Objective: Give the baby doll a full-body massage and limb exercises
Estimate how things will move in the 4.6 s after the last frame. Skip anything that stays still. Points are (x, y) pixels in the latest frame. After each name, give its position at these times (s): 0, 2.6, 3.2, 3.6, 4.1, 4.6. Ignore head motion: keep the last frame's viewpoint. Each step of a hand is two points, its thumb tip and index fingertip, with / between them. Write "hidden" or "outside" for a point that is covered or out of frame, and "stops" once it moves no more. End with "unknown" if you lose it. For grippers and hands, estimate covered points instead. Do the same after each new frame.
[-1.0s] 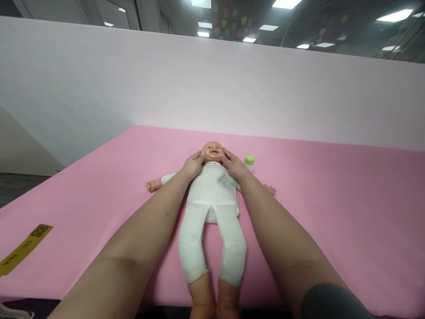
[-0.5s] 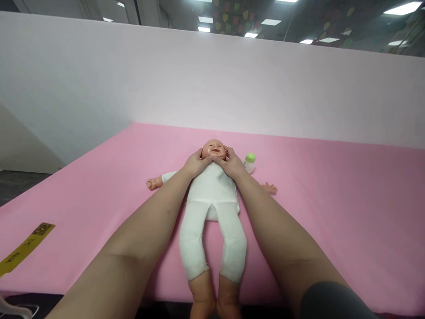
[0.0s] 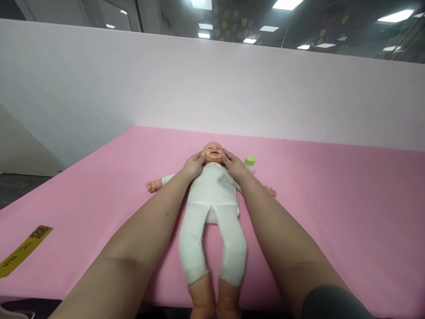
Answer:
left hand: (207, 151)/(209, 155) (191, 151)/(206, 158) (187, 151)/(211, 156) (178, 149)/(200, 151) (180, 149)/(202, 154) (186, 150)/(209, 154)
right hand: (222, 154)/(222, 149) (185, 190)/(188, 164) (185, 194)/(191, 165) (177, 203)/(181, 174) (180, 204)/(194, 169) (179, 201)/(189, 167)

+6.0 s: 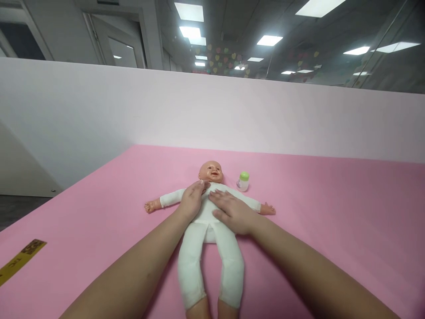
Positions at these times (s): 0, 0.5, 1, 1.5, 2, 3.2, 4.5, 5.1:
left hand: (205, 181)/(211, 181) (216, 190)/(219, 187) (218, 232)/(229, 214) (202, 194)/(201, 184) (202, 193)/(201, 184) (238, 261)/(251, 238) (203, 192)/(205, 185) (205, 193)/(206, 185)
right hand: (214, 212)/(208, 195) (224, 198)/(222, 187) (223, 199)/(221, 188) (224, 199)/(221, 188) (209, 285)/(190, 258) (223, 201)/(223, 189) (222, 266)/(212, 257) (219, 198)/(218, 186)

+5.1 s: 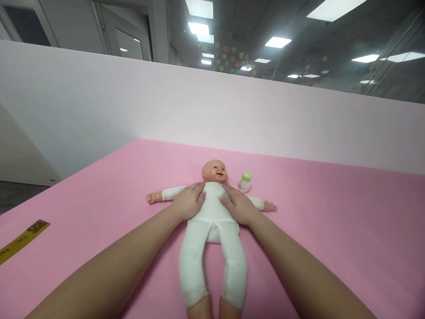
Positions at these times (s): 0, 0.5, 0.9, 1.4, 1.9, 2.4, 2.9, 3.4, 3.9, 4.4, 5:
left hand: (206, 192)/(207, 184) (224, 258)/(241, 244) (227, 258)/(247, 236) (214, 196)/(215, 185) (202, 190)/(205, 185) (202, 191)/(204, 185) (180, 198)/(190, 184) (172, 189)/(167, 183) (166, 179)/(165, 178) (162, 178)/(162, 177) (162, 182)/(162, 177)

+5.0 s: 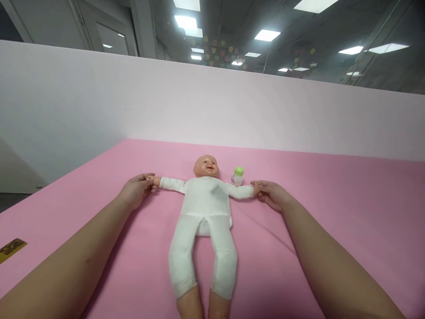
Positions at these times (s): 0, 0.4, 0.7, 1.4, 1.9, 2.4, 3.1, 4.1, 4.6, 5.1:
right hand: (257, 187)/(253, 184) (252, 187)/(253, 188) (250, 182)/(252, 186) (250, 190)/(250, 189) (251, 182)/(250, 185) (253, 189)/(253, 186) (252, 186)/(250, 182) (251, 182)/(251, 183) (254, 188)/(251, 182) (251, 183)/(252, 186)

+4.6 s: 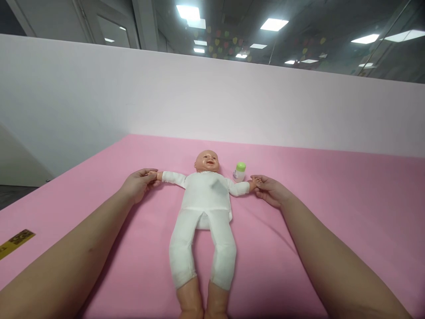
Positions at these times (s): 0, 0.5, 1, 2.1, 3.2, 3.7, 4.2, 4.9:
left hand: (158, 174)/(158, 171) (156, 172)/(157, 171) (159, 176)/(158, 172) (159, 176)/(158, 172) (160, 176)/(160, 172) (165, 177)/(165, 174) (188, 176)/(187, 172) (196, 190)/(206, 181)
right hand: (256, 184)/(254, 179) (253, 179)/(254, 182) (257, 186)/(256, 181) (257, 187)/(255, 182) (259, 175)/(256, 174) (252, 177)/(256, 176) (237, 176)/(243, 166) (225, 191)/(214, 185)

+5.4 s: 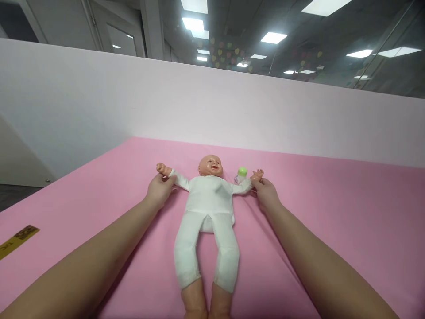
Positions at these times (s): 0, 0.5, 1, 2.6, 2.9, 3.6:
left hand: (177, 175)/(173, 176) (176, 174)/(172, 172) (197, 194)/(204, 184) unknown
right hand: (251, 180)/(253, 178) (250, 178)/(253, 174) (230, 201)/(221, 193) (240, 188)/(243, 173) (228, 202)/(218, 194) (250, 181)/(253, 174)

